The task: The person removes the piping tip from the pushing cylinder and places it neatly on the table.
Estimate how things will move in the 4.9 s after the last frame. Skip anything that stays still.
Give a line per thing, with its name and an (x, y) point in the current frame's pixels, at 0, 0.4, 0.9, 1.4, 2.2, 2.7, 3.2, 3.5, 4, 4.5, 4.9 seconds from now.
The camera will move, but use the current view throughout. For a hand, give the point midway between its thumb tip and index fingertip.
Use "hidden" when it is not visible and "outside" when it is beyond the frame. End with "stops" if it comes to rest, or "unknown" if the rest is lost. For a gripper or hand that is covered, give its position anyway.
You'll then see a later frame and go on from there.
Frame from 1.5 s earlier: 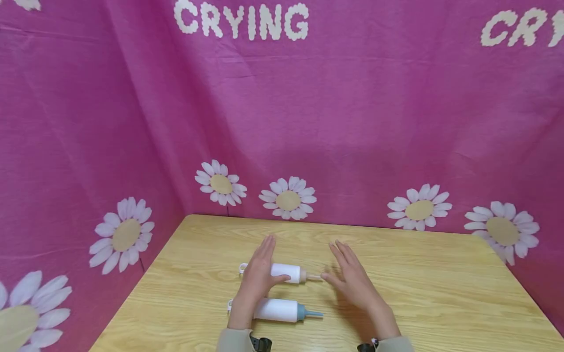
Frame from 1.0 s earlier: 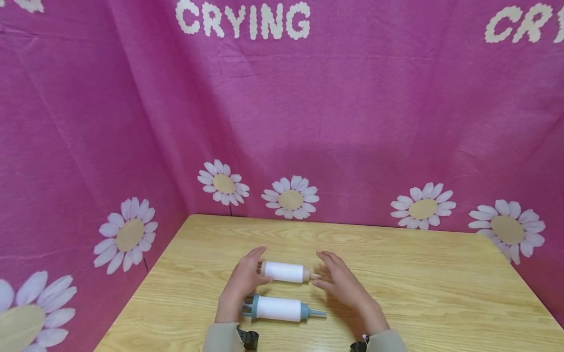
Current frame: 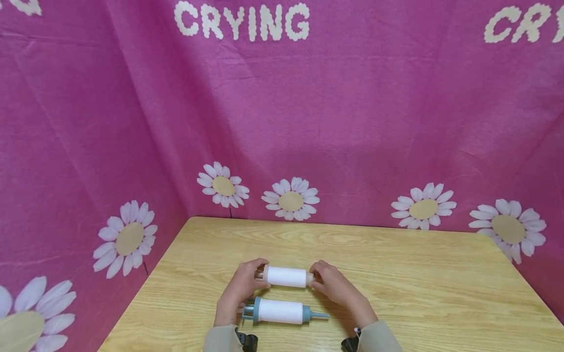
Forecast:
white and pink piping cylinder: (285, 277) (286, 272) (294, 271) (312, 273) (334, 275) (333, 275) stops
pink screw ring: (309, 279) (311, 274) (319, 273) (338, 275) (361, 280) (360, 277) (360, 280) (360, 279) (359, 278) stops
pink piping tip: (321, 277) (325, 276) (329, 274) (349, 276) (373, 282) hidden hidden hidden (370, 280) stops
left hand: (275, 269) (275, 264) (281, 264) (297, 265) (318, 268) (317, 268) stops
right hand: (311, 274) (312, 270) (321, 270) (338, 272) (360, 277) (362, 267) (360, 277) (359, 278) (358, 276) (355, 275) (355, 271)

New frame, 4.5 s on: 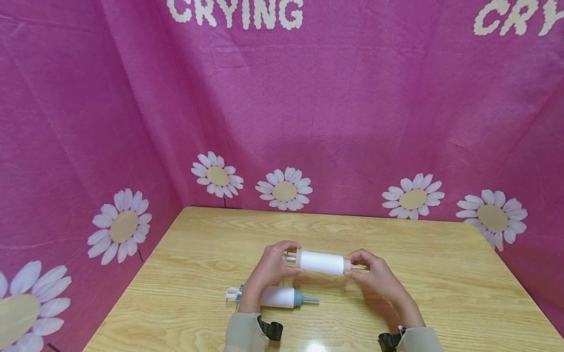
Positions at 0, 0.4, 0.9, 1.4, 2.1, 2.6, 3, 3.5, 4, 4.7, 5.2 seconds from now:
white and pink piping cylinder: (321, 262) (320, 261) (321, 263) (320, 263) (320, 263) (320, 264) (319, 264) (319, 264) (317, 263) (315, 264) (313, 272)

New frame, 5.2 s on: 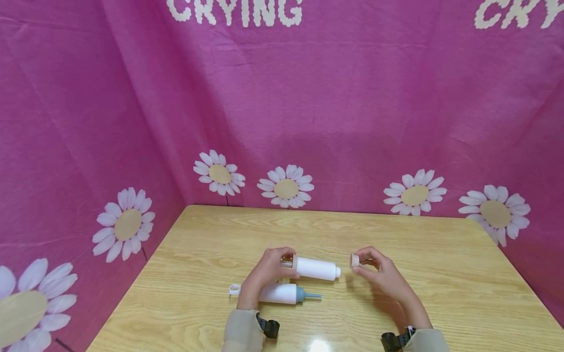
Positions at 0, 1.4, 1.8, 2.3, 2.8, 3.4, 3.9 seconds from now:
pink screw ring: (355, 261) (354, 262) (353, 262) (344, 264) (336, 270) (332, 266) (332, 265)
pink piping tip: (366, 261) (365, 263) (364, 263) (355, 265) (347, 270) (341, 269) (342, 271)
left hand: (302, 260) (299, 257) (305, 248) (322, 257) (334, 266) (331, 261) (332, 261)
right hand: (353, 257) (352, 259) (351, 260) (343, 262) (336, 267) (346, 261) (347, 268)

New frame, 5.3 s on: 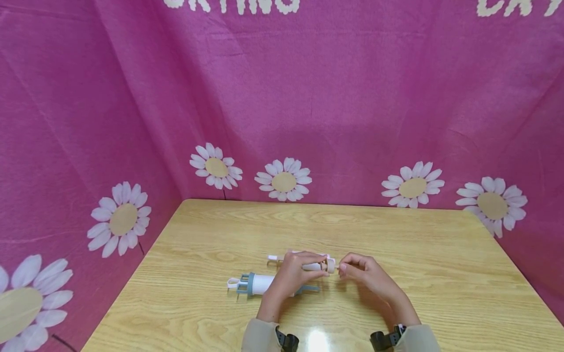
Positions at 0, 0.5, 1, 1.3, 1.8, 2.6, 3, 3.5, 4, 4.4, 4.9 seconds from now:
pink screw ring: (331, 265) (330, 260) (334, 260) (338, 260) (354, 261) (382, 263) (397, 264) (395, 266) (398, 269) (399, 272) (401, 273)
pink piping tip: (337, 267) (338, 261) (326, 260) (325, 260) (330, 259) (347, 261) (356, 260) (357, 260) (358, 261) (360, 263) (367, 268)
left hand: (329, 261) (329, 258) (328, 257) (324, 257) (328, 256) (345, 257) (355, 258) (355, 257) (356, 258) (358, 261) (366, 267)
right hand: (340, 262) (331, 257) (334, 257) (338, 256) (353, 257) (380, 259) (395, 260) (393, 261) (396, 267) stops

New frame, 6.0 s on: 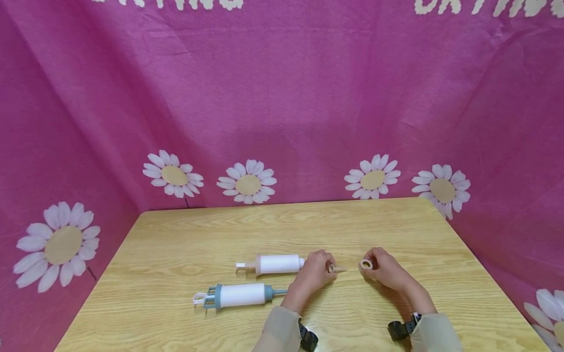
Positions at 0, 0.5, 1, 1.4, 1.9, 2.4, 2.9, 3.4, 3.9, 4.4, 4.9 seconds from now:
white and blue piping cylinder: (242, 295) (242, 295) (242, 295) (242, 295) (242, 295) (242, 295) (242, 295) (240, 294) (241, 293) (249, 284) (273, 278)
left hand: (337, 268) (336, 267) (337, 266) (332, 252) (305, 255) (264, 259) (236, 272) (227, 287) (227, 288) (233, 279) (255, 273)
right hand: (362, 263) (362, 263) (363, 257) (358, 243) (327, 248) (299, 257) (275, 274) (271, 287) (272, 285) (281, 277) (304, 271)

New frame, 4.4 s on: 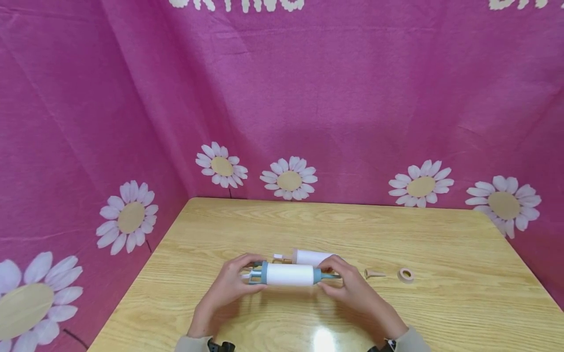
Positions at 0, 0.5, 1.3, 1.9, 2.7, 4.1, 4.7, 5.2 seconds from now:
white and blue piping cylinder: (290, 275) (313, 272) (335, 273) stops
left hand: (272, 269) (294, 266) (313, 265) stops
right hand: (319, 273) (342, 271) (365, 270) (363, 272) (357, 270) (359, 271) (359, 268) (363, 270)

